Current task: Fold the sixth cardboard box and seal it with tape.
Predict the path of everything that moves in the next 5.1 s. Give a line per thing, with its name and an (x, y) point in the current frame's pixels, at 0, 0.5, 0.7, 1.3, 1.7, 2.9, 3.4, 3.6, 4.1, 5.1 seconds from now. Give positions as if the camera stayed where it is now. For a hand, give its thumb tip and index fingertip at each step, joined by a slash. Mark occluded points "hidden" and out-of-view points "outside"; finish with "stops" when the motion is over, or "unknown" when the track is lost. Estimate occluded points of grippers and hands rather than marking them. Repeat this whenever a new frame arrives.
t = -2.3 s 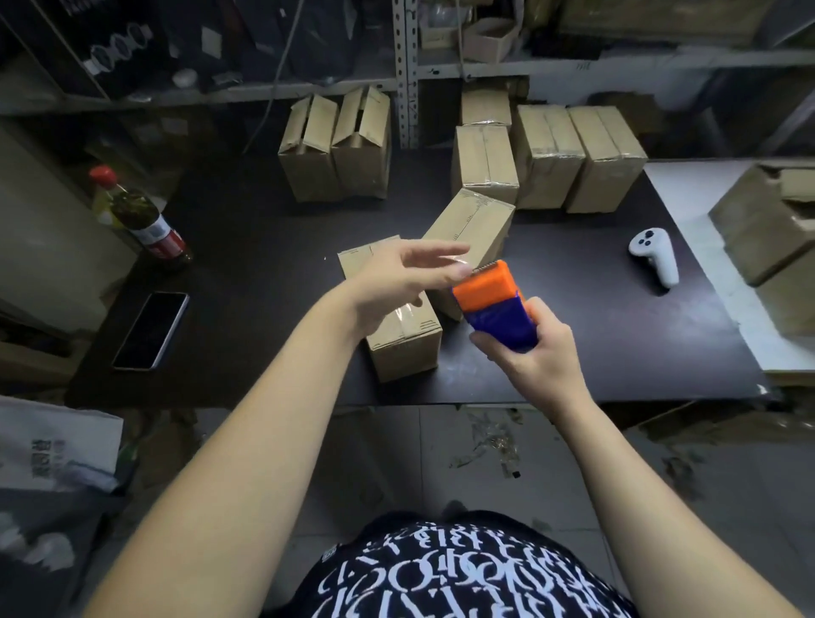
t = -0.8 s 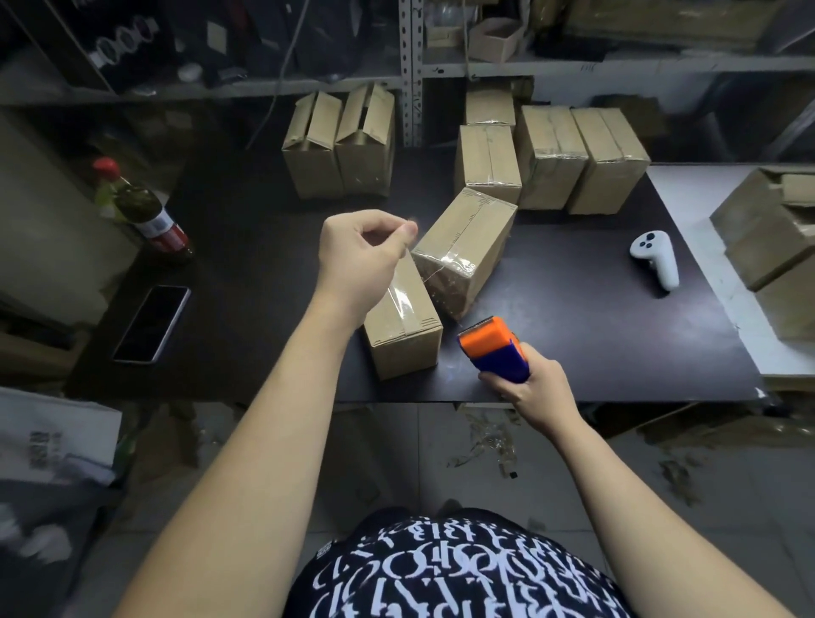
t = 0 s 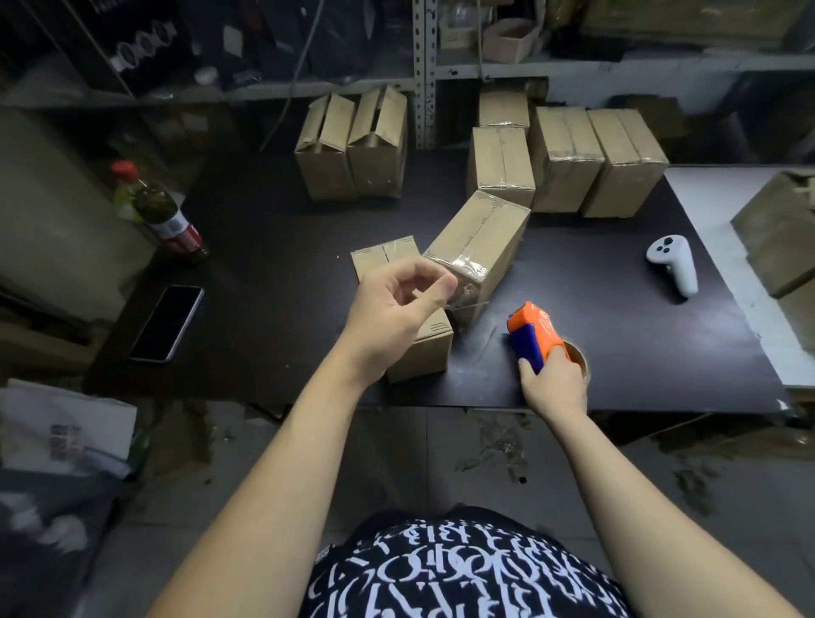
small cardboard box: (405, 312) (405, 312) (405, 312) (405, 312) (405, 312) (405, 312) (395, 297) stops
strip of clear tape: (463, 298) (422, 316) (410, 322) (410, 341) (417, 346) (414, 348) (408, 346) (405, 346) (404, 344) (406, 337)
left hand: (450, 283)/(450, 290) (407, 290)/(411, 299) (384, 291)/(389, 297) (359, 325)/(357, 325) (370, 348)/(366, 352) (366, 359)/(363, 345) (378, 361)/(374, 336) (378, 357)/(369, 342) (380, 356)/(369, 337) (385, 337)/(374, 354)
right hand: (522, 359)/(545, 365) (481, 307)/(435, 311) (455, 295)/(437, 311) (469, 325)/(468, 334) (474, 320)/(478, 333) (454, 333)/(459, 325) (435, 350)/(439, 332) (430, 353)/(437, 335) (435, 356)/(446, 348) (435, 337)/(435, 340)

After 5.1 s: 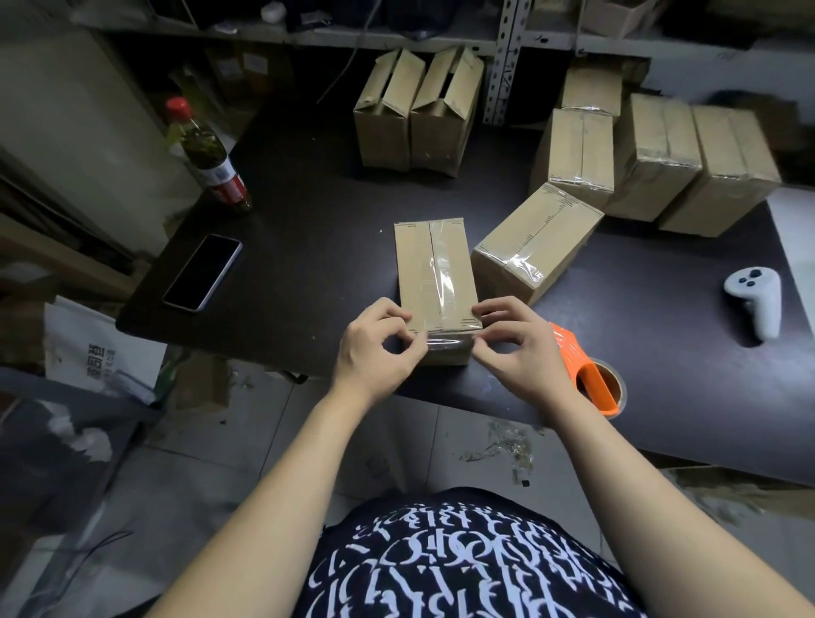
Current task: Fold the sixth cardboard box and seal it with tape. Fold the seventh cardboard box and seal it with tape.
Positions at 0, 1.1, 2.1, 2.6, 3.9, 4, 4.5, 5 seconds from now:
small cardboard box: (436, 288) (434, 248) (489, 170) (499, 141) (498, 151) stops
small cardboard box: (444, 111) (444, 111) (444, 111) (444, 111) (434, 148) (434, 159) (442, 221) (472, 283)
strip of clear tape: (444, 339) (438, 281) (478, 179) (492, 144) (489, 150) (489, 150) hidden hidden
left hand: (421, 333)/(406, 348) (412, 295)/(410, 261) (454, 191)/(459, 168) (456, 158)/(468, 133) (417, 158)/(412, 143) (417, 173)/(411, 156) (438, 253)/(430, 230) (478, 319)/(484, 306)
right hand: (474, 341)/(473, 345) (448, 289)/(465, 257) (491, 200)/(504, 190) (499, 161)/(525, 148) (443, 164)/(449, 156) (442, 179)/(447, 168) (464, 248)/(471, 233) (513, 323)/(531, 288)

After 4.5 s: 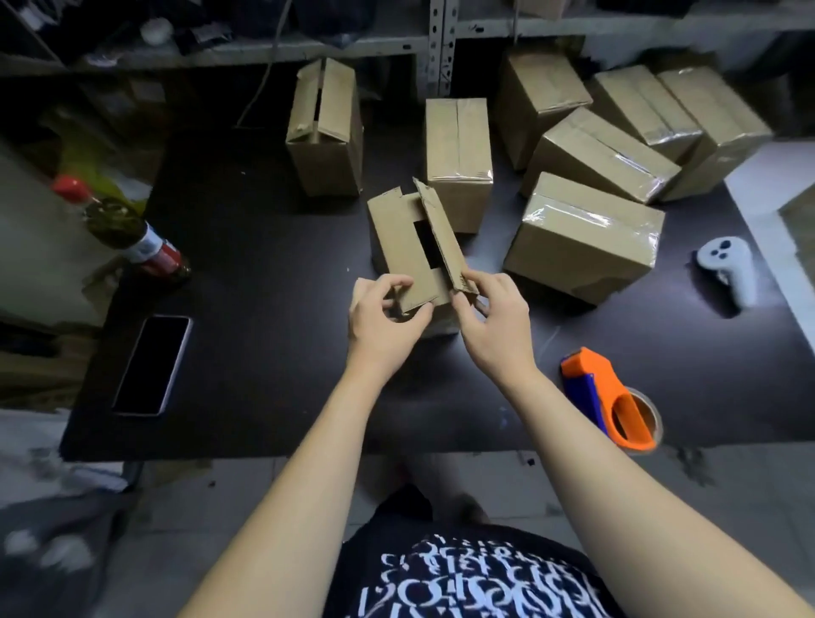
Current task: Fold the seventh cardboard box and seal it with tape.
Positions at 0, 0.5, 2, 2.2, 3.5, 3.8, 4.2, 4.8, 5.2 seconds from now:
orange and blue tape dispenser: (607, 400) (607, 400) (587, 373) (587, 378) (560, 332) (550, 332) (543, 327) (554, 313) (553, 308)
small cardboard box: (419, 257) (478, 330) (484, 364) (487, 365) (507, 404) stops
left hand: (430, 306)/(416, 282) (494, 377)/(496, 359) (427, 350)/(411, 319) (430, 350)/(407, 321) (564, 295)/(568, 304) (532, 282)/(539, 291) (488, 254)/(502, 256) (421, 295)/(428, 281) (433, 319)/(423, 299)
right hand: (457, 294)/(460, 273) (531, 372)/(539, 328) (586, 401)/(613, 401) (584, 412)/(617, 417) (572, 406)/(620, 384) (559, 408)/(608, 386) (561, 397)/(606, 384) (582, 378)/(604, 333) (579, 362)/(603, 297)

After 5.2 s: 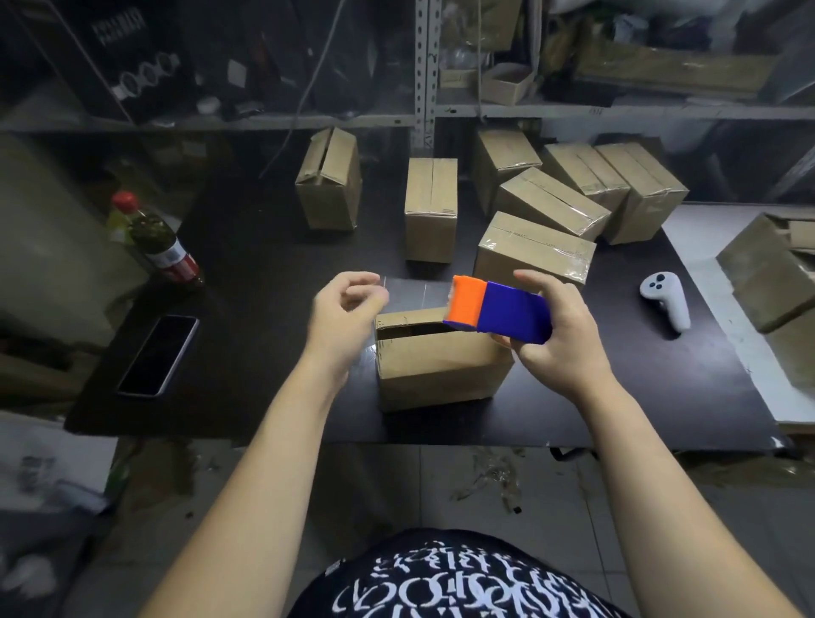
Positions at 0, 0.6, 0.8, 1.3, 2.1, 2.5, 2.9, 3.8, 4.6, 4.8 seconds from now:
orange and blue tape dispenser: (498, 310) (476, 303) (476, 314) (469, 314) (473, 306) (483, 298) (498, 295) (585, 346) (576, 376) (565, 373)
small cardboard box: (442, 359) (438, 358) (440, 358) (452, 358) (459, 348) (462, 337) (478, 330) (490, 326) stops
left hand: (385, 294)/(378, 279) (390, 353)/(370, 322) (391, 359)/(372, 326) (369, 335)/(365, 338) (407, 335)/(398, 315) (408, 305)/(410, 287) (429, 288)/(420, 288) (435, 289)/(427, 287) stops
right hand: (507, 341)/(516, 282) (478, 328)/(488, 282) (480, 336)/(486, 290) (472, 336)/(480, 287) (479, 320)/(482, 282) (480, 311)/(485, 281) (497, 307)/(499, 279) (592, 350)/(610, 345) (576, 393)/(613, 404) (565, 379)/(600, 396)

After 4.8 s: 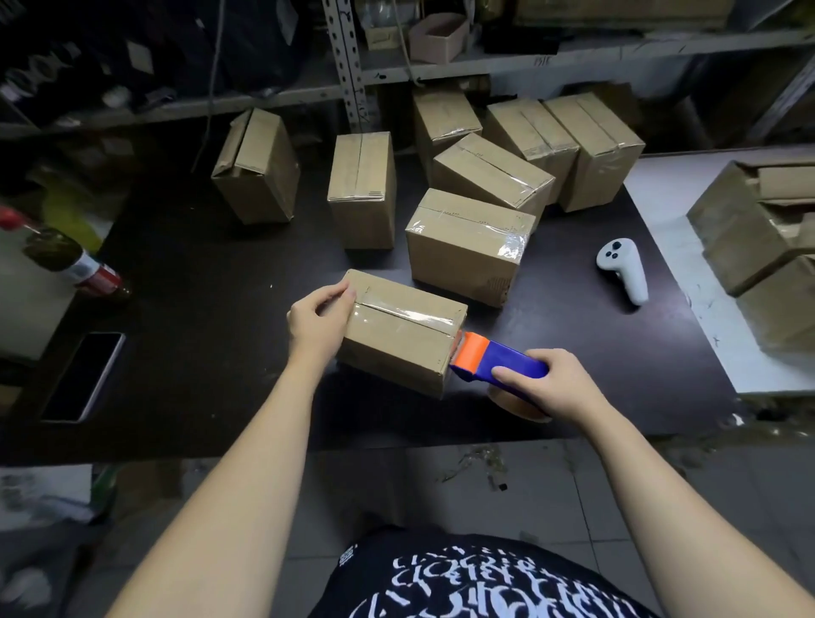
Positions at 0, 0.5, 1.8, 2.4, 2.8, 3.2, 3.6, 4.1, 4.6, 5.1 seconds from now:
orange and blue tape dispenser: (498, 366) (508, 343) (385, 352) (376, 370) (423, 391) (431, 376) (478, 360) (446, 388) (418, 410) (418, 410)
small cardboard box: (399, 333) (383, 308) (293, 336) stops
strip of clear tape: hidden hidden hidden hidden (337, 326) (378, 334) (353, 310) (338, 351) (335, 365) (351, 355)
left hand: (352, 290)/(348, 283) (337, 299)/(322, 300) (354, 300)/(365, 306) (348, 309)/(353, 315) (278, 283)/(284, 285) (338, 321)/(337, 326) (323, 278)/(326, 282) (316, 322)/(321, 322) (291, 343)/(291, 338) (295, 363)/(291, 359)
right hand: (496, 373)/(536, 388) (508, 338)/(539, 369) (387, 368)/(430, 361) (385, 393)/(434, 391) (431, 412)/(460, 417) (432, 381)/(470, 408) (475, 367)/(501, 389) (420, 358)/(420, 320) (367, 362)/(381, 373) (402, 332)/(402, 340)

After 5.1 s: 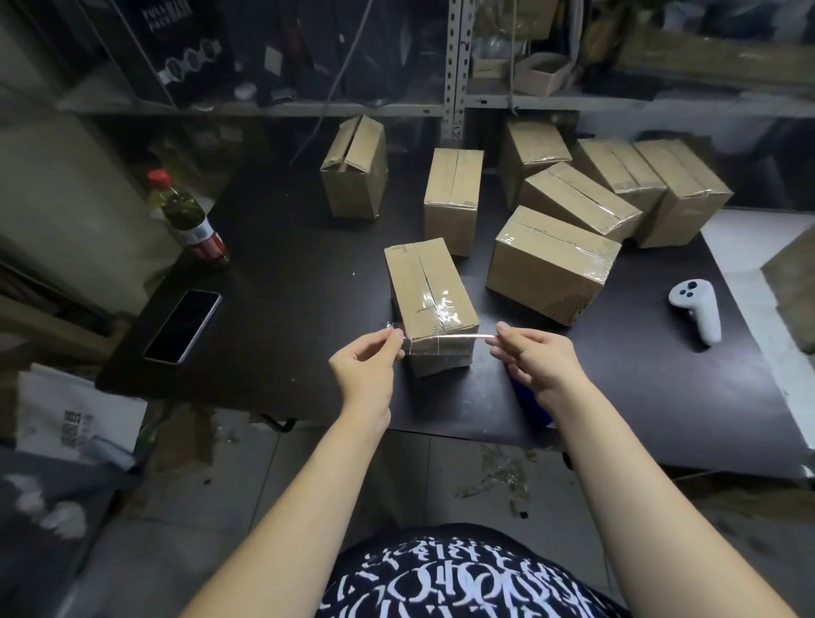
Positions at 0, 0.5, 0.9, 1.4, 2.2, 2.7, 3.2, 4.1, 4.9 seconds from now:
small cardboard box: (432, 305) (432, 305) (432, 305) (432, 305) (432, 292) (428, 284) (428, 281) (411, 286) (367, 273)
strip of clear tape: (448, 339) (447, 340) (444, 337) (445, 340) (438, 337) (434, 336) (434, 330) (446, 324) hidden
left hand: (399, 337)/(396, 333) (396, 342)/(393, 342) (406, 338)/(402, 344) (410, 339)/(404, 353) (404, 342)/(407, 331) (402, 338)/(405, 329) (419, 336)/(403, 337) (370, 288)/(358, 271) (359, 301)/(336, 276)
right hand: (496, 326)/(494, 334) (487, 306)/(489, 319) (484, 317)/(485, 329) (476, 327)/(477, 331) (463, 340)/(467, 322) (472, 335)/(461, 330) (453, 337)/(463, 329) (454, 329)/(455, 329) (444, 291)/(449, 301)

